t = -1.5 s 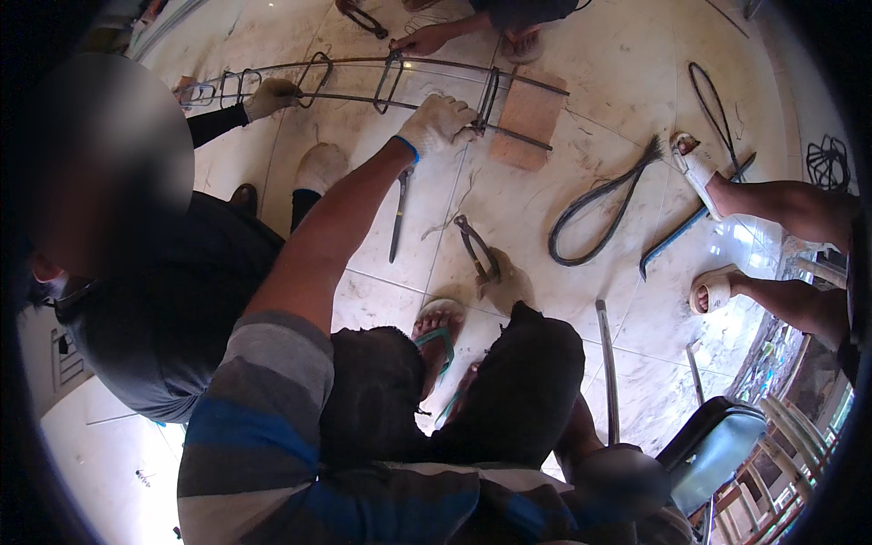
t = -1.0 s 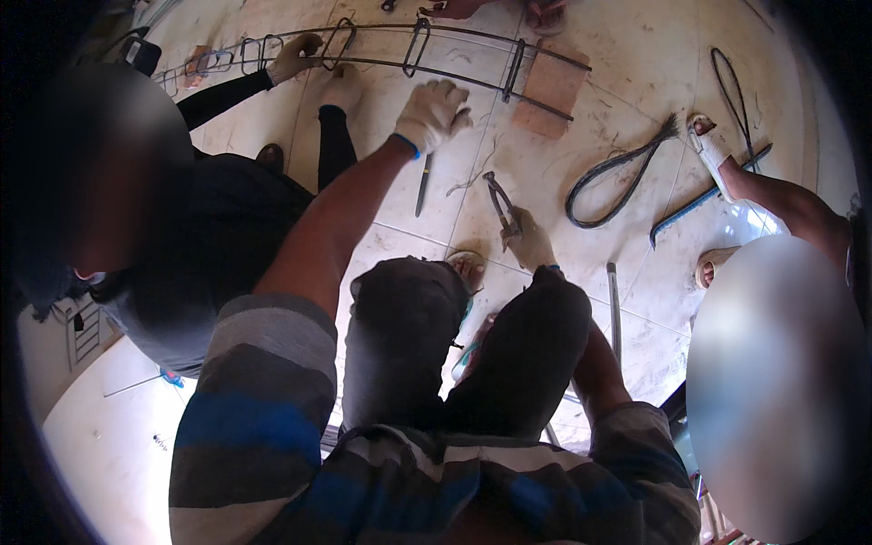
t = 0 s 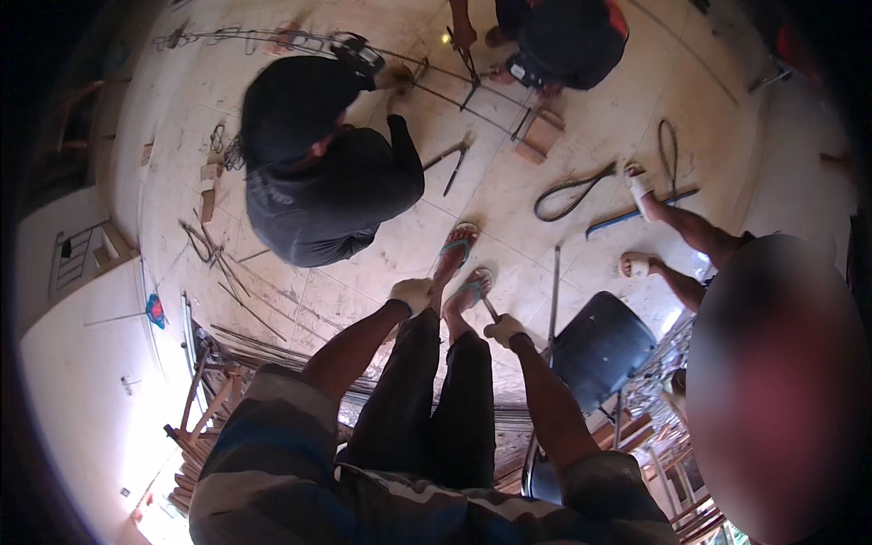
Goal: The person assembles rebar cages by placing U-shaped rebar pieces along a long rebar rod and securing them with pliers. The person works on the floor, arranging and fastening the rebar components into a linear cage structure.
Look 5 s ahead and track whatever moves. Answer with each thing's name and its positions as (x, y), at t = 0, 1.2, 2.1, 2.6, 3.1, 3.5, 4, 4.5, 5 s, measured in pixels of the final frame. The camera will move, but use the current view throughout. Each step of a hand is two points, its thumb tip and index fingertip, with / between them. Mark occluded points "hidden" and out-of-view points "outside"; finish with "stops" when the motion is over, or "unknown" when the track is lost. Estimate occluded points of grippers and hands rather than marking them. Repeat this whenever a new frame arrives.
long-handled steel pincers: (489, 308) (415, 324) (216, 194) (164, 151) (158, 161) (137, 142) (131, 80) (128, 93) (128, 98)
short piece of tie wire: hidden hidden hidden hidden hidden hidden hidden (93, 114) (114, 76)
left hand: (433, 299)/(426, 295) (264, 390)/(270, 393) (150, 319)/(155, 320) (183, 323)/(188, 323) (133, 270)/(134, 266) (75, 191)/(78, 192) (96, 213)/(99, 214) (89, 123)/(89, 126) (112, 78)/(116, 78)
right hand: (485, 334)/(497, 332) (419, 367)/(441, 364) (259, 253)/(276, 250) (161, 172)/(172, 167) (153, 181)/(151, 184) (130, 157)/(132, 164) (121, 94)/(129, 93) (120, 104)/(121, 107) (117, 107)/(125, 104)

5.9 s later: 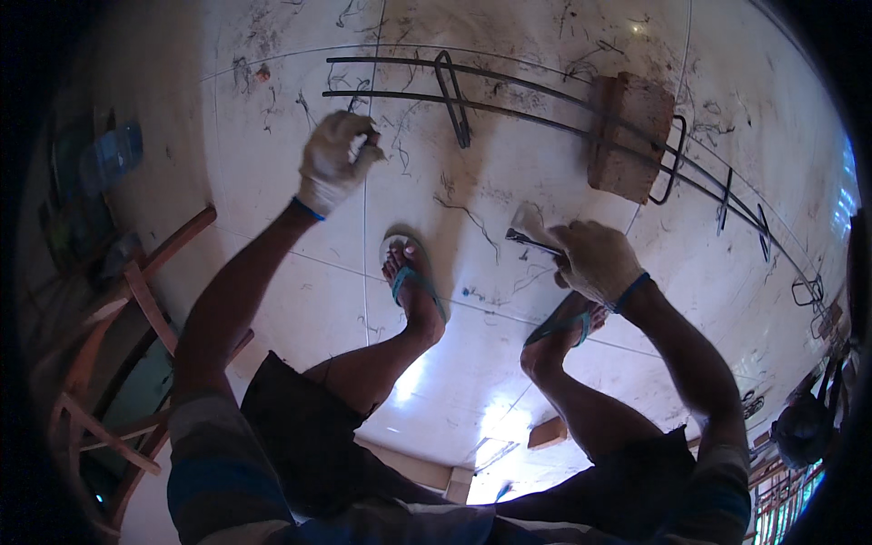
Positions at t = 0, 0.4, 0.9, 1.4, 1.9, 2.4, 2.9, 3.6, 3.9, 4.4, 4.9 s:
long-handled steel pincers: (540, 245) (555, 236) stops
rectangular rebar stirrup: (452, 99) (452, 99) (446, 101) (451, 102) (437, 124) (445, 127) (502, 134) (502, 134) (502, 134) (502, 134) (498, 124)
long rebar rod: (654, 162) (654, 162) (654, 162) (654, 162) (710, 178) (733, 198) (737, 206) (751, 219) (740, 217) (740, 252) (757, 264)
long rebar rod: (657, 142) (657, 142) (585, 88) (575, 81) (711, 157) (732, 181) (741, 196) (751, 204) (747, 195) (748, 222) (756, 201)
left hand: (372, 143)/(369, 125) (341, 67)/(320, 31) (304, 59)/(310, 53) (412, 123)/(407, 77) (400, 139)/(407, 71) (377, 95)/(384, 46) (393, 88)/(409, 40) (387, 57)/(399, 38) (410, 41)/(410, 33) (417, 51)/(411, 49) (399, 41)/(401, 45)
right hand: (562, 266)/(559, 239) (459, 85)/(424, 36) (455, 54)/(450, 48) (443, 36)/(464, 53) (402, 57)/(425, 61) (438, 61)/(452, 41) (520, 91)/(519, 76) (522, 85)/(518, 66) (530, 79)/(525, 60) (539, 110)/(532, 74) (516, 112)/(513, 90)

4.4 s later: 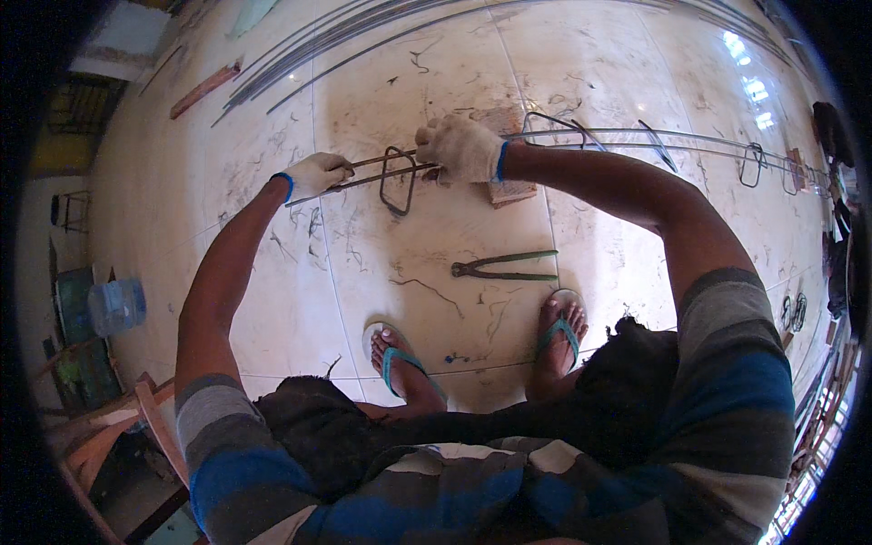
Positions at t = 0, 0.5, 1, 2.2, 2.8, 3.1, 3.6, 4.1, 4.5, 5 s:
rectangular rebar stirrup: (398, 180) (404, 188) (407, 186) (356, 199) (357, 193) (358, 192) (351, 198) (353, 190) (360, 192) (365, 195)
long rebar rod: (613, 146) (657, 155) (613, 159) (348, 214) (348, 214) (348, 214) (348, 214) (368, 208) (361, 215) (445, 188)
long rebar rod: (613, 129) (640, 128) (606, 128) (323, 182) (329, 175) (329, 175) (357, 169) (364, 160) (366, 159) (481, 135)
left hand: (348, 173)/(346, 177) (336, 173)/(339, 177) (341, 172)/(341, 170) (302, 244)/(299, 238) (378, 220)/(378, 211) (390, 212)/(392, 202) (386, 210)/(383, 191) (382, 208)/(385, 202) (380, 213)/(382, 212) (364, 224)/(366, 217)
right hand: (439, 176)/(424, 155) (430, 190)/(421, 175) (441, 199)/(439, 174) (354, 183)/(370, 183) (365, 182)/(380, 184) (376, 172)/(390, 178) (385, 166)/(361, 147) (387, 160)/(363, 143) (388, 157)/(372, 142) (377, 173)/(355, 158)

